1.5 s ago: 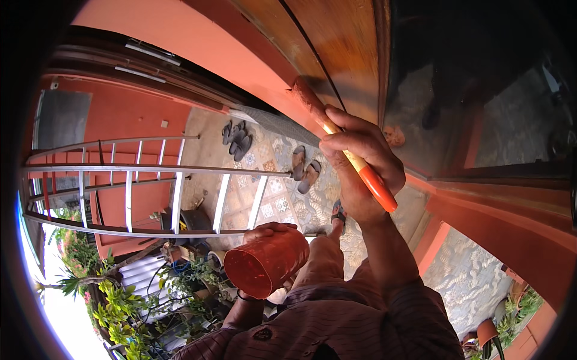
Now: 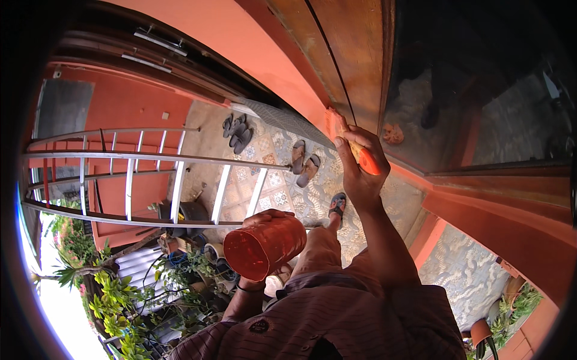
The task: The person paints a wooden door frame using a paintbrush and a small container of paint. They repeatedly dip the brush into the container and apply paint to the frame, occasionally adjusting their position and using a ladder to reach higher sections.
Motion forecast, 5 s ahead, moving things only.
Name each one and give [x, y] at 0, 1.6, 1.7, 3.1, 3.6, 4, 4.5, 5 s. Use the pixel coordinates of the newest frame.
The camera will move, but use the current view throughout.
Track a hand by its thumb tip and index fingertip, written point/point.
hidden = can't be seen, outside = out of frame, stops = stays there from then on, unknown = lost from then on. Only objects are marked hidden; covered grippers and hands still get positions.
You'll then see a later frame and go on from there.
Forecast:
paintbrush with orange-tipped handle: [352, 142] [364, 159] [370, 163] [346, 277] [347, 283] [373, 270] [378, 280] [365, 255]
small red paint container: hidden [276, 237] [279, 235] [337, 237] [339, 233] [335, 233] [339, 232] [326, 213]
right hand: [340, 142]/[347, 135] [361, 165]/[373, 148] [383, 177]/[394, 156] [332, 285]/[347, 271] [348, 295]/[363, 282] [411, 303]/[406, 270] [388, 301]/[403, 277] [366, 266]/[382, 252]

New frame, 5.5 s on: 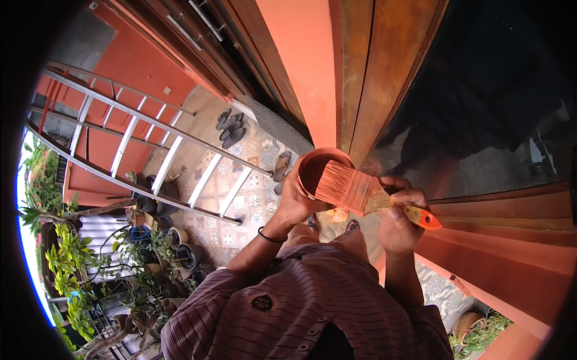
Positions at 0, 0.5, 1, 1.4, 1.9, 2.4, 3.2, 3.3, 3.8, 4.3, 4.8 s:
paintbrush with orange-tipped handle: [375, 198] [373, 186] [373, 93] [353, 53] [348, 51] [344, 69] [347, 98] [347, 101] [348, 119] [355, 141] [350, 155]
small red paint container: [325, 174] [321, 170] [295, 164] [278, 171] [275, 173] [270, 178] [270, 181] [270, 182] stops
left hand: [336, 206]/[325, 158] [342, 197]/[328, 155] [317, 189]/[301, 151] [301, 195]/[285, 161] [300, 198]/[283, 160] [297, 200]/[276, 161] [298, 205]/[275, 163] stops
right hand: [389, 210]/[396, 198] [388, 194]/[392, 182] [380, 125]/[400, 110] [362, 80]/[384, 66] [359, 71]/[377, 61] [356, 87]/[368, 75] [357, 110]/[366, 102] [357, 112]/[366, 104] [357, 126]/[362, 120] [360, 148]/[366, 142] [344, 158]/[350, 150]

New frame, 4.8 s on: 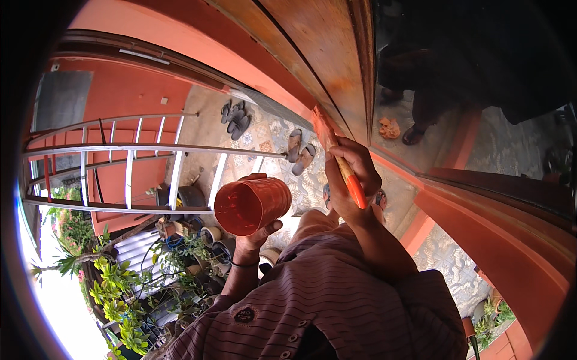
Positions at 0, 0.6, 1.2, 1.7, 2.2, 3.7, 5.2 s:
paintbrush with orange-tipped handle: [335, 153] [325, 145] [315, 139] [294, 126] [227, 88] [282, 106] hidden
small red paint container: [251, 206] [249, 207] [245, 207] [241, 211] [238, 210] [247, 213] [244, 231]
left hand: [283, 225]/[255, 175] [281, 227]/[251, 176] [278, 228]/[248, 176] [271, 228]/[243, 182] [268, 229]/[240, 187] [280, 236]/[252, 194] [279, 246]/[244, 213]
right hand: [329, 156]/[333, 148] [315, 144]/[319, 135] [298, 141]/[303, 126] [276, 126]/[269, 110] [198, 90]/[174, 59] [287, 128]/[323, 61] unknown

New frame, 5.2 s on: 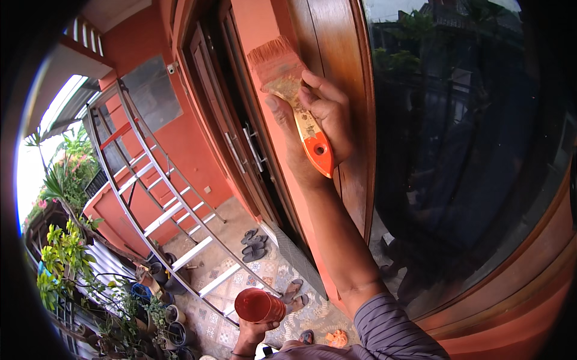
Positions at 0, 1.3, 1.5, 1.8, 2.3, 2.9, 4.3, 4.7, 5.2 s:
paintbrush with orange-tipped handle: [291, 97] [302, 101] [305, 109] [310, 123] [317, 156] [324, 191] [328, 226] [320, 217] [321, 202]
small red paint container: [259, 306] [257, 310] [258, 310] [258, 312] [260, 315] [263, 317] [261, 326] [260, 322] [261, 318]
left hand: [279, 324]/[263, 297] [280, 328]/[262, 299] [280, 329]/[262, 300] [281, 331]/[262, 302] [283, 334]/[265, 304] [285, 336]/[268, 306] [283, 343]/[263, 310] [282, 340]/[263, 308] [284, 336]/[264, 304]
right hand: [267, 101]/[301, 102] [280, 100]/[310, 99] [284, 106]/[312, 108] [290, 122]/[318, 124] [298, 152]/[324, 155] [310, 191]/[330, 197] [314, 221]/[329, 221] [307, 212]/[320, 210] [305, 194]/[322, 191]

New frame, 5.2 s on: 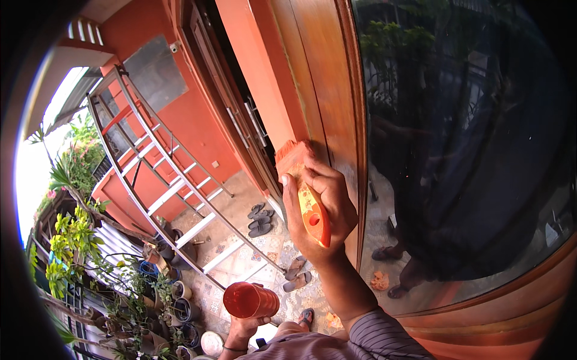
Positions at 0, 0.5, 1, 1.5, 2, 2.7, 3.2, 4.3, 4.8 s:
paintbrush with orange-tipped handle: [304, 186] [292, 113] [258, 1] [318, 181] [310, 202] [298, 188] [307, 249] [288, 209] [241, 82]
small red paint container: [250, 301] [250, 298] [249, 298] [257, 286] [254, 263] [256, 259] [248, 258] [247, 262] [244, 263]
left hand: [271, 321]/[255, 287] [272, 317]/[255, 284] [270, 317]/[253, 285] [273, 309]/[264, 279] [258, 283]/[262, 255] [255, 276]/[263, 248] [247, 276]/[254, 251] [247, 280]/[254, 255] [244, 281]/[252, 255]
right hand: [287, 177]/[304, 174] [265, 98]/[282, 93] outside [310, 177]/[325, 166] [308, 202]/[310, 194] [303, 191]/[293, 184] [308, 256]/[304, 253] [292, 210]/[287, 204] [252, 81]/[230, 82]

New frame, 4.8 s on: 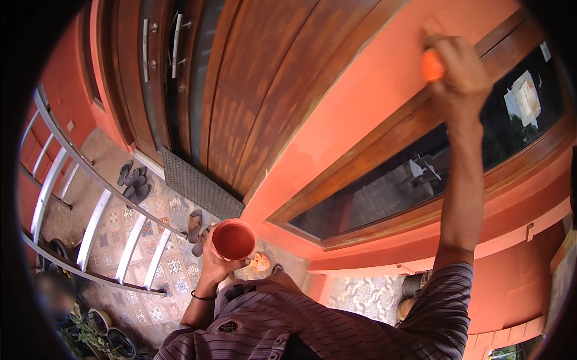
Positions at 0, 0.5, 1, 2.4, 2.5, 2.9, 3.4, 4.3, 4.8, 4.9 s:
paintbrush with orange-tipped handle: [433, 49] [320, 147] [477, 24] [309, 158] [291, 187] [367, 154] [294, 197] [302, 166] [266, 203] [264, 210]
small red paint container: [233, 240] [224, 244] [231, 245] [217, 250] [217, 249] [216, 247] [218, 252] [217, 254] [196, 268] [195, 271]
left hand: [253, 262]/[233, 226] [244, 263]/[223, 229] [251, 265]/[230, 229] [236, 268]/[213, 233] [236, 266]/[212, 232] [236, 265]/[213, 230] [239, 271]/[213, 233] [237, 269]/[214, 233] [219, 279]/[192, 247] [218, 280]/[190, 247]
right hand: [434, 54]/[431, 42] [324, 150]/[320, 147] [463, 20]/[460, 9] [307, 164]/[307, 166] [292, 188]/[288, 188] [363, 151]/[361, 149] [295, 197]/[292, 197] [300, 164]/[299, 169] [263, 209]/[264, 209] [261, 213]/[261, 212]

